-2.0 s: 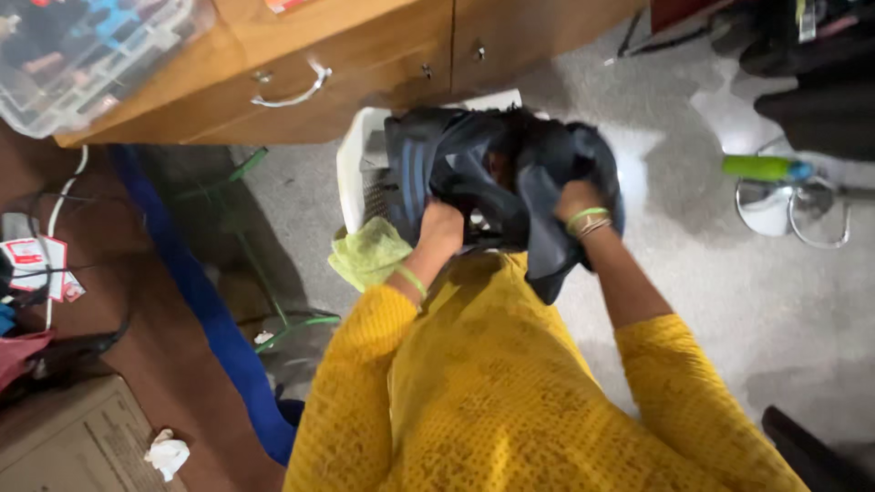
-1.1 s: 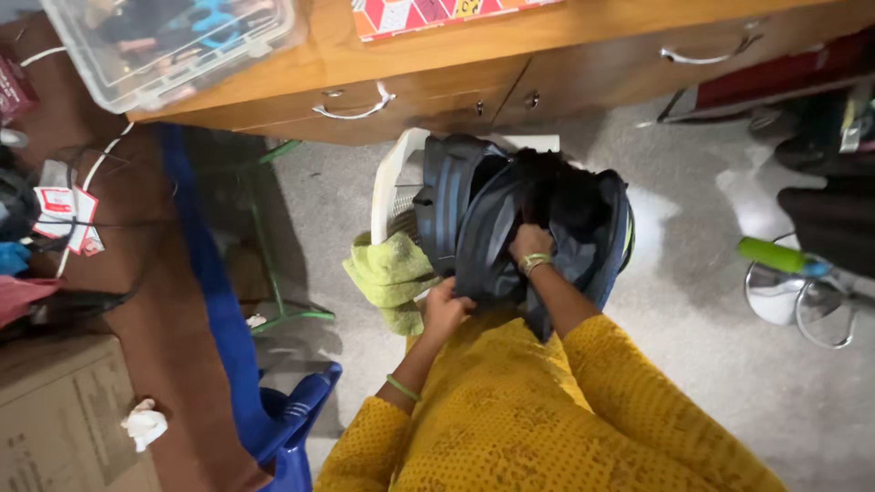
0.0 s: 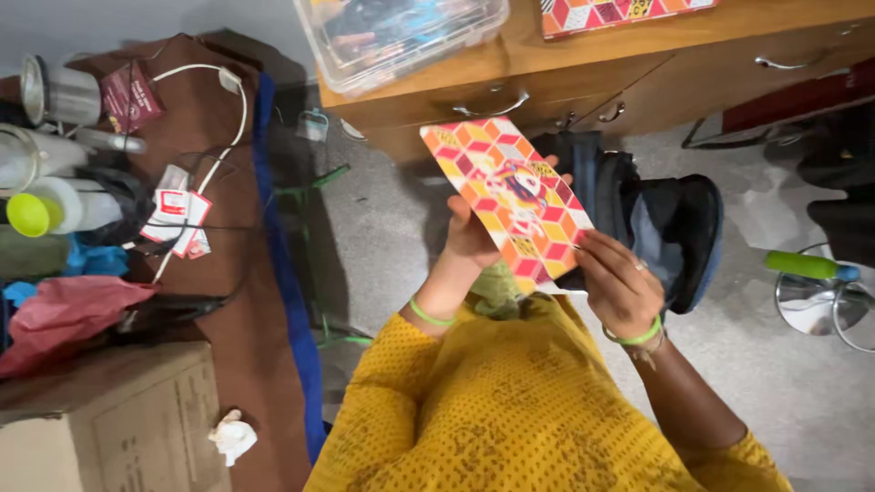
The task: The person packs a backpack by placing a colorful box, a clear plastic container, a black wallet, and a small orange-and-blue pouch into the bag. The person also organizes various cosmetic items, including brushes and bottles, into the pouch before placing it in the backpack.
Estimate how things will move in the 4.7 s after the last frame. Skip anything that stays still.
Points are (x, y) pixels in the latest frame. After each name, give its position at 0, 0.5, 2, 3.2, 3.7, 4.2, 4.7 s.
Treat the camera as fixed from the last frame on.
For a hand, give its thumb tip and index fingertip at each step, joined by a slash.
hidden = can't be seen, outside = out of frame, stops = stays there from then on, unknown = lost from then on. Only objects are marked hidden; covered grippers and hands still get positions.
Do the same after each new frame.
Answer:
colorful patterned box sleeve: (509, 201) (477, 159) (487, 157) (465, 134) (469, 119) (451, 90) (434, 59)
colorful patterned makeup palette: (622, 12) (622, 12) (622, 12) outside (632, 14) (635, 87) (571, 245)
left hand: (449, 203)/(532, 148) (444, 175)/(516, 131) (486, 183)/(491, 143) (431, 155)/(494, 91) (428, 142)/(497, 73) (403, 105)/(440, 69) (378, 90)/(431, 27)
right hand: (588, 258)/(583, 247) (510, 260)/(499, 215) (530, 204)/(532, 165) (639, 16)/outside (691, 28)/(741, 22) (687, 124)/(684, 92) (647, 256)/(607, 228)

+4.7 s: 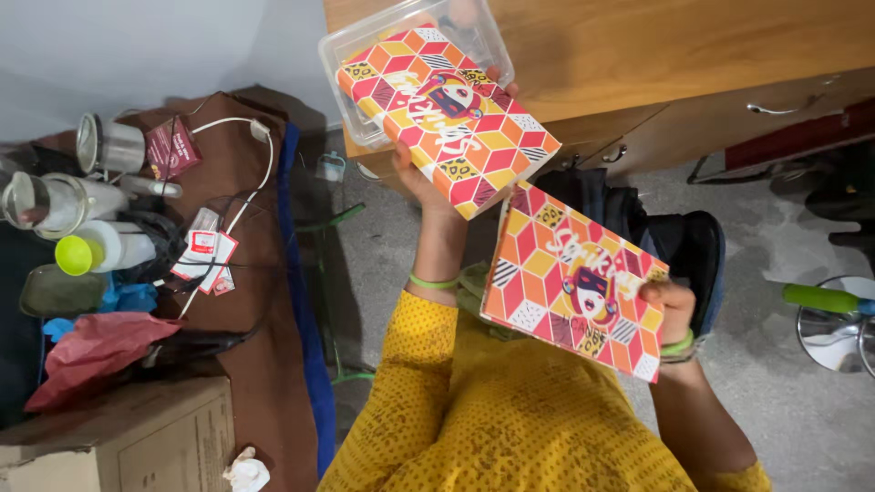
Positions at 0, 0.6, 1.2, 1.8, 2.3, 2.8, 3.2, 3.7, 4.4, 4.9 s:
colorful patterned box sleeve: (446, 118) (422, 127) (406, 121) (397, 127) (407, 126) (442, 108) (459, 113) (439, 111) (463, 120) (459, 122)
colorful patterned makeup palette: (577, 280) (570, 260) (551, 265) (548, 258) (561, 255) (556, 243) (533, 257) (516, 255) (527, 241) (524, 247)
left hand: (396, 145)/(443, 90) (380, 167)/(427, 102) (357, 161)/(402, 100) (357, 170)/(401, 108) (365, 171)/(405, 116) (437, 178)/(468, 146) (457, 155)/(489, 104) (449, 144)/(456, 114) (494, 145)/(441, 98) (492, 149)/(436, 101)
right hand: (651, 290)/(611, 264) (639, 279)/(611, 242) (621, 285)/(601, 250) (622, 270)/(607, 242) (636, 260)/(624, 231) (616, 253)/(594, 232) (576, 259)/(572, 234) (547, 341)/(540, 248) (548, 296)/(564, 272) (545, 302)/(553, 271)

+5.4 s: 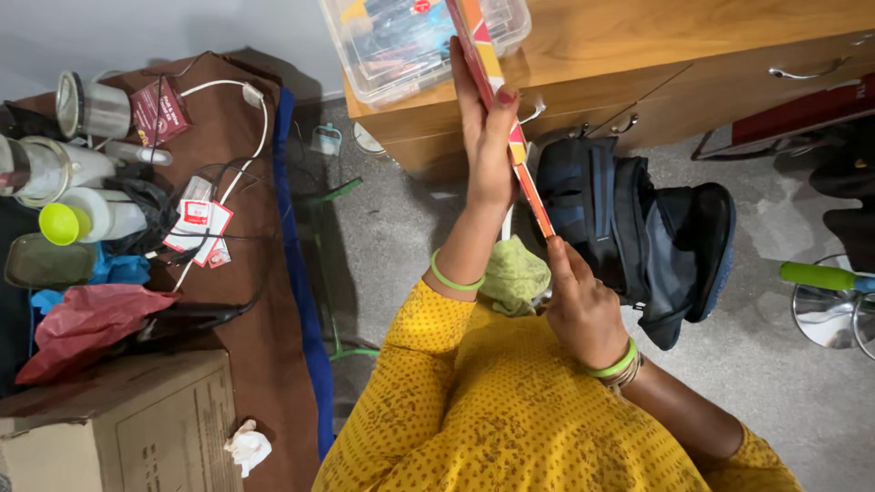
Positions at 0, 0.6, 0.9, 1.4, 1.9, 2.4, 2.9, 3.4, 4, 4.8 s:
dark blue backpack: (632, 235) (632, 235) (632, 235) (632, 235) (632, 235) (632, 235) (632, 235) (613, 225) (631, 217) (631, 223)
colorful patterned box sleeve: (487, 68) (498, 67) (514, 65) (546, 70) (634, 166) (749, 241) (727, 310) (790, 316) (732, 297) (650, 260)
colorful patterned makeup palette: (535, 200) (547, 200) (543, 202) (569, 208) hidden hidden hidden hidden hidden hidden
left hand: (507, 95)/(456, 44) (538, 93)/(462, 37) (549, 91)/(476, 29) (588, 125)/(533, 61) (622, 205)/(620, 211) (665, 278)/(669, 289) (661, 312)/(669, 319) (646, 312)/(640, 307) (625, 276)/(612, 276) (649, 279)/(647, 278)
right hand: (564, 274)/(562, 238) (563, 269)/(575, 221) (549, 264)/(574, 220) (563, 245)/(594, 220) (654, 225)/(697, 224) (716, 242)/(744, 235) (724, 357)/(744, 333) (781, 352)/(813, 334) (727, 325)/(747, 309) (640, 279)/(653, 272)

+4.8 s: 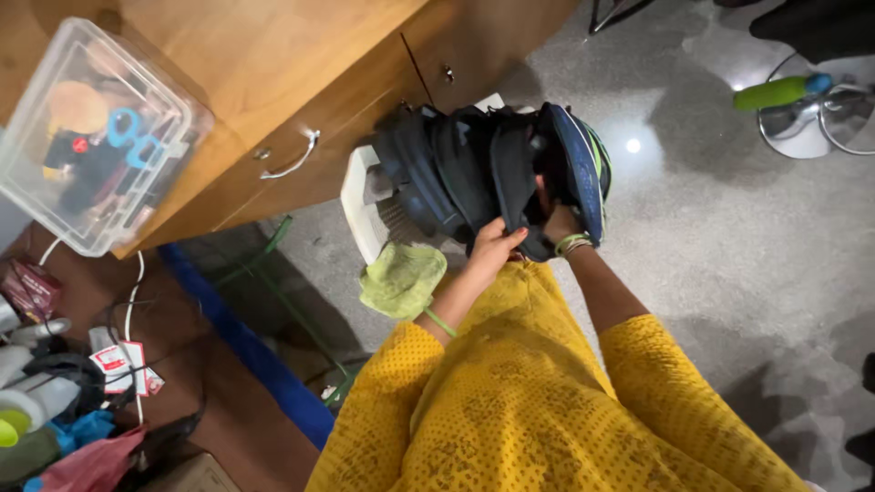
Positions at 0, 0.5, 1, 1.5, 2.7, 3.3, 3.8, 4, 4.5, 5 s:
dark blue backpack: (489, 178) (484, 181) (480, 184) (488, 186) (496, 186) (514, 181) (537, 173) (563, 182) (527, 176) (521, 167)
colorful patterned box sleeve: (543, 191) hidden hidden hidden hidden hidden hidden hidden hidden (628, 108)
clear plastic container: (98, 137) (98, 137) (98, 137) (98, 137) (162, 249) (369, 244) (415, 187) (476, 177) (477, 200) (503, 170)
left hand: (524, 228)/(524, 227) (510, 243)/(508, 245) (555, 242)/(563, 220) (432, 242)/(428, 215) (177, 324)/(167, 280) (337, 299)/(320, 255) (376, 238)/(357, 200) (437, 208)/(414, 173) (484, 211)/(436, 200) (510, 184)/(458, 171)
right hand: (539, 216)/(553, 200) (510, 232)/(512, 220) (497, 201)/(503, 167) (558, 175)/(565, 142) (545, 193)/(574, 175) (528, 212)/(550, 168) (625, 186)/(629, 154) (615, 190)/(615, 161) (635, 176)/(655, 157) (589, 190)/(605, 164)

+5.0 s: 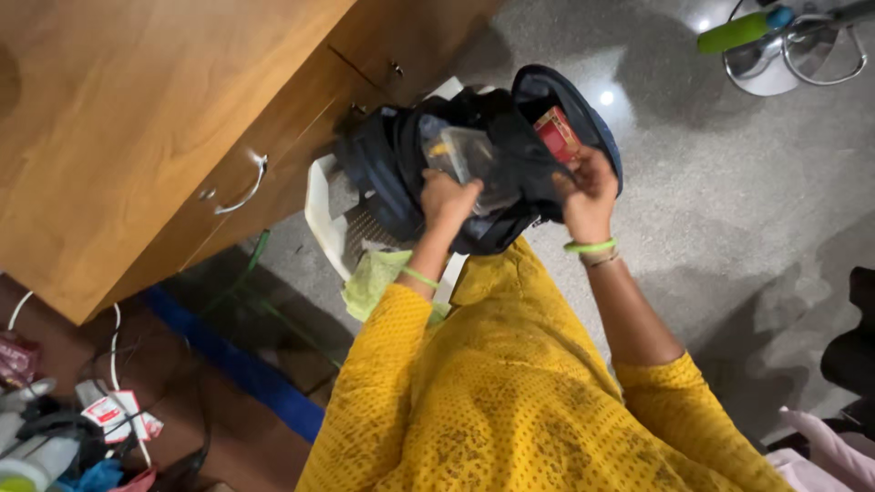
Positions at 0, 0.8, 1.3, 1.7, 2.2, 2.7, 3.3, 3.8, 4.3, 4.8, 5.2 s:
dark blue backpack: (485, 161) (483, 154) (453, 164) (506, 158) (505, 153) (503, 155) (497, 155) (481, 138) stops
clear plastic container: (468, 167) (479, 159) (487, 151) (493, 145) (501, 138) (501, 125) hidden hidden hidden hidden hidden
left hand: (477, 179)/(424, 172) (496, 179)/(468, 170) (502, 165)/(470, 158) (515, 145)/(489, 134) (527, 154)/(493, 142) (522, 137)/(502, 118) (517, 225)/(506, 193) (561, 228)/(540, 217) (549, 270)/(526, 255) (782, 273)/(766, 248) (873, 213)/(853, 186)
right hand: (557, 177)/(568, 150) (594, 158)/(607, 122) (502, 211)/(515, 201) (626, 136)/(631, 132) (595, 151)/(600, 143) (585, 163)/(597, 148) (568, 192)/(566, 167) (608, 260)/(604, 243) (671, 306)/(667, 288) (867, 235)/(866, 219) outside

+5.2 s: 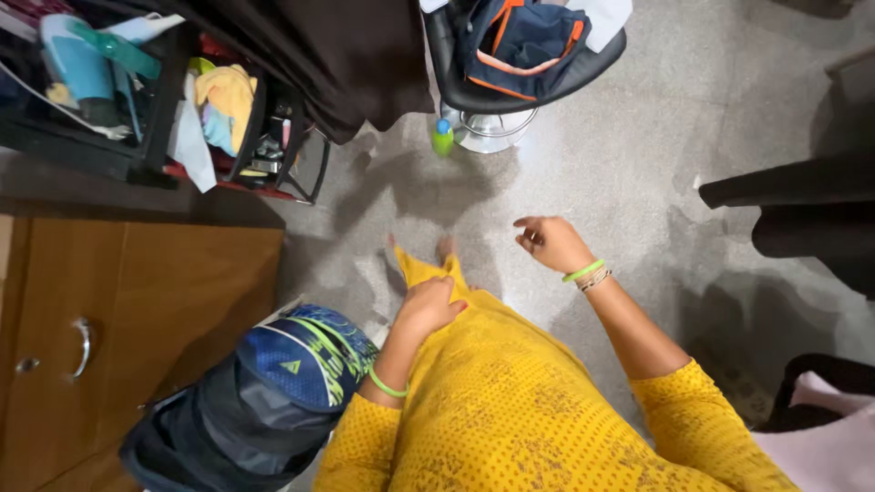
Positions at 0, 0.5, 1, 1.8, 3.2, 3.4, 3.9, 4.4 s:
left hand: (466, 305)/(449, 290) (494, 151)/(489, 136) (492, 113)/(488, 101) (517, 28)/(514, 26) (449, 16)/(469, 40) outside (513, 4)/outside (431, 32)/(433, 19)
right hand: (518, 241)/(514, 229) (546, 88)/(539, 81) outside outside outside outside outside outside

